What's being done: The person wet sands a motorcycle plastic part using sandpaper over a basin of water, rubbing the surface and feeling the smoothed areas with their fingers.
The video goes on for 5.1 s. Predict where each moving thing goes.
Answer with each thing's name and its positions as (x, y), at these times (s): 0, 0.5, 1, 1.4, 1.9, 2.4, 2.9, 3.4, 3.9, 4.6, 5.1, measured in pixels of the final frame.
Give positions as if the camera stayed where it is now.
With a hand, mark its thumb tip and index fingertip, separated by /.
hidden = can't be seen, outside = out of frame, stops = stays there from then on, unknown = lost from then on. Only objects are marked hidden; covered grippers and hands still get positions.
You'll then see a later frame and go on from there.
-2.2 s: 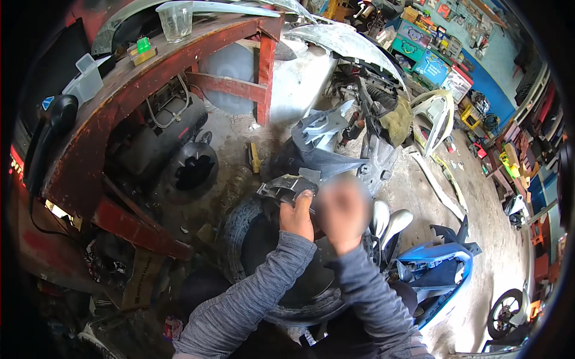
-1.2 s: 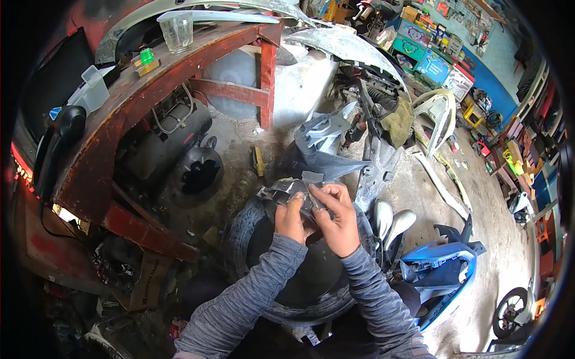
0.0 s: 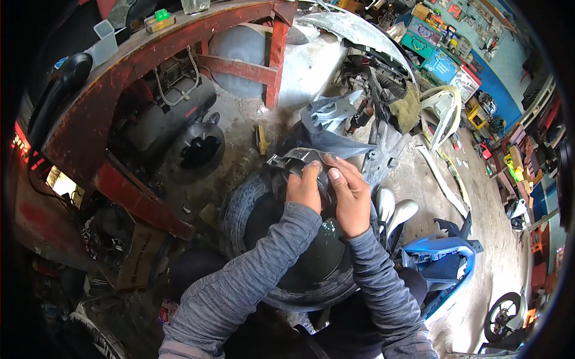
black plastic motorcycle part: (304, 164) (305, 169) (302, 165) (305, 167) (302, 168) (304, 166) (303, 166) (300, 168) (303, 167) (318, 177) (320, 180)
small piece of sandpaper: (327, 160) (331, 167) (326, 168) (334, 170) (330, 176) (330, 170) (328, 169) (325, 173) (330, 170) (345, 169) (346, 174)
right hand: (330, 172)/(327, 159) (333, 176)/(334, 163) (328, 182)/(329, 169) (335, 177)/(336, 166) (334, 179)/(332, 172) (336, 182)/(336, 164) (333, 179)/(332, 167) (328, 190)/(328, 178) (331, 188)/(331, 176) (352, 169)/(344, 166) (344, 181)/(356, 174)

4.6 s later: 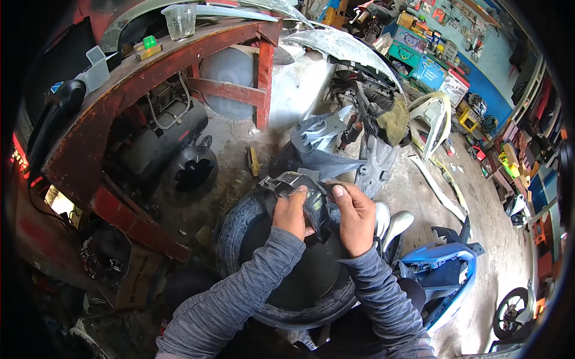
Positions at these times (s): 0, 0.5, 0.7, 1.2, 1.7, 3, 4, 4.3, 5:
black plastic motorcycle part: (305, 196) (308, 199) (308, 198) (311, 202) (315, 197) (322, 182) (327, 185) (328, 187) (323, 184)
small piece of sandpaper: (331, 187) (332, 192) (331, 189) (333, 190) (328, 185) (330, 173) (334, 187) (337, 181) (358, 181)
left hand: (301, 184)/(306, 188) (304, 186)/(308, 189) (304, 187)/(309, 190) (301, 181)/(310, 189) (301, 167)/(311, 179) (335, 194)/(313, 160) (335, 200)/(318, 166) (336, 203)/(319, 169) (335, 201)/(314, 161)
right hand: (337, 186)/(330, 183) (331, 199)/(342, 191) (328, 195)/(338, 193) (333, 199)/(337, 189) (325, 207)/(328, 184) (331, 188)/(331, 172) (333, 200)/(335, 186) (337, 192)/(339, 178) (356, 189)/(357, 178)

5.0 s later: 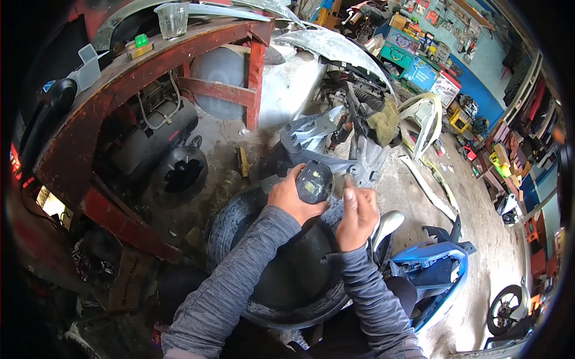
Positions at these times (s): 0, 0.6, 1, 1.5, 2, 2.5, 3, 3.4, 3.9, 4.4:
small piece of sandpaper: (349, 181) (324, 189) (327, 179) (325, 192) (328, 191) (327, 179) (327, 176) (327, 174) (328, 178) (326, 193)
right hand: (347, 189)/(348, 178) (322, 201)/(325, 187) (325, 191)/(328, 178) (322, 199)/(326, 184) (328, 198)/(330, 186) (323, 197)/(327, 181) (320, 195)/(323, 181) (324, 191)/(327, 175) (323, 193)/(326, 176) (323, 207)/(326, 191)

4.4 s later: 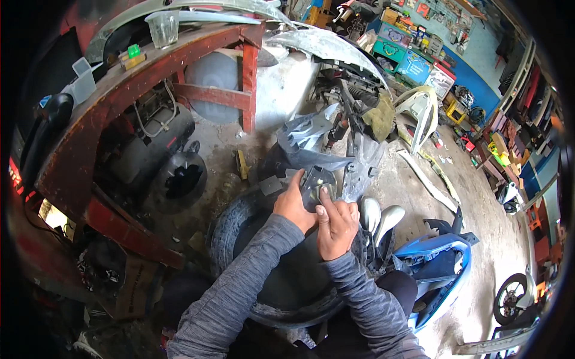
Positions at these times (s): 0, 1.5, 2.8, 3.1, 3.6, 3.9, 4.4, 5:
black plastic motorcycle part: (315, 188) (291, 203) (299, 196) (296, 187) (293, 182) (294, 188) (294, 176) (304, 177)
small piece of sandpaper: (323, 190) (313, 192) (326, 190) (320, 191) (309, 185) (311, 182) (304, 181) (315, 168)
left hand: (325, 204)/(298, 164) (282, 173)/(281, 171) (305, 209)/(292, 172) (310, 197)/(284, 164) (302, 188)/(281, 161) (305, 211)/(286, 164) (307, 190)/(285, 154) (314, 193)/(289, 157)
right hand: (321, 205)/(323, 189) (315, 205)/(315, 189) (326, 199)/(329, 188) (321, 201)/(323, 188) (314, 200)/(318, 183) (309, 200)/(312, 182) (303, 189)/(306, 173) (309, 182)/(313, 169)

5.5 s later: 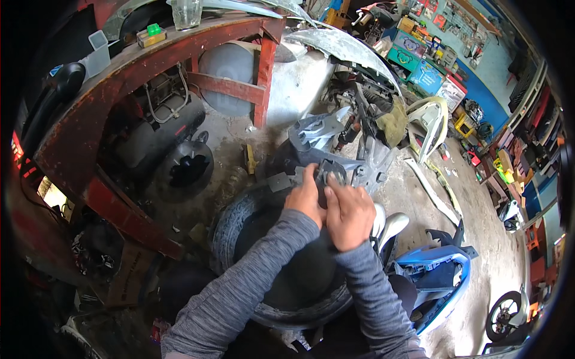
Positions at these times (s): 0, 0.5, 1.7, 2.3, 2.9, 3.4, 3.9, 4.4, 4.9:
black plastic motorcycle part: (324, 181) (316, 191) (311, 202) (312, 203) (313, 205) (314, 205) (320, 207) (315, 210) (318, 213)
small piece of sandpaper: (332, 178) (327, 180) (324, 186) (325, 193) (325, 186) (325, 194) (333, 190) (329, 198) (329, 208)
left hand: (334, 197)/(312, 160) (322, 204)/(304, 168) (327, 216)/(313, 184) (326, 218)/(313, 180) (326, 219)/(312, 180) (328, 221)/(315, 179) (328, 223)/(317, 180) (325, 227)/(319, 182) (323, 229)/(320, 183)
right hand: (332, 188)/(332, 175) (325, 188)/(326, 176) (320, 201)/(322, 188) (320, 211)/(323, 197) (321, 206)/(323, 192) (325, 204)/(326, 191) (326, 206)/(331, 192) (330, 212)/(332, 199) (331, 209)/(333, 197)

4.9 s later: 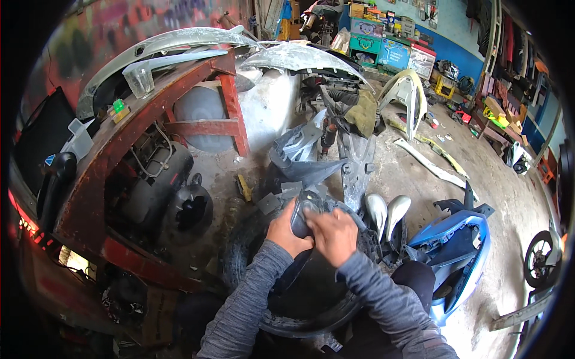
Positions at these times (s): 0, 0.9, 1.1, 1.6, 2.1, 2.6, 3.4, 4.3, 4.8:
small piece of sandpaper: (308, 213) (308, 206) (312, 215) (308, 200) (305, 206) (317, 194) (319, 198) (336, 185) (315, 196)
left hand: (311, 233)/(297, 193) (309, 236)/(297, 193) (308, 236)/(295, 194) (307, 236)/(295, 194) (314, 236)/(299, 204) (316, 236)/(300, 203) (317, 237)/(305, 201) (312, 221)/(299, 191) (288, 197)/(275, 188)
right hand: (310, 214)/(308, 202) (312, 225)/(309, 211) (311, 228)/(311, 214) (310, 214)/(309, 204) (311, 203)/(312, 200) (316, 199)/(317, 197) (321, 204)/(321, 202) (335, 185)/(332, 177) (318, 202)/(316, 189)

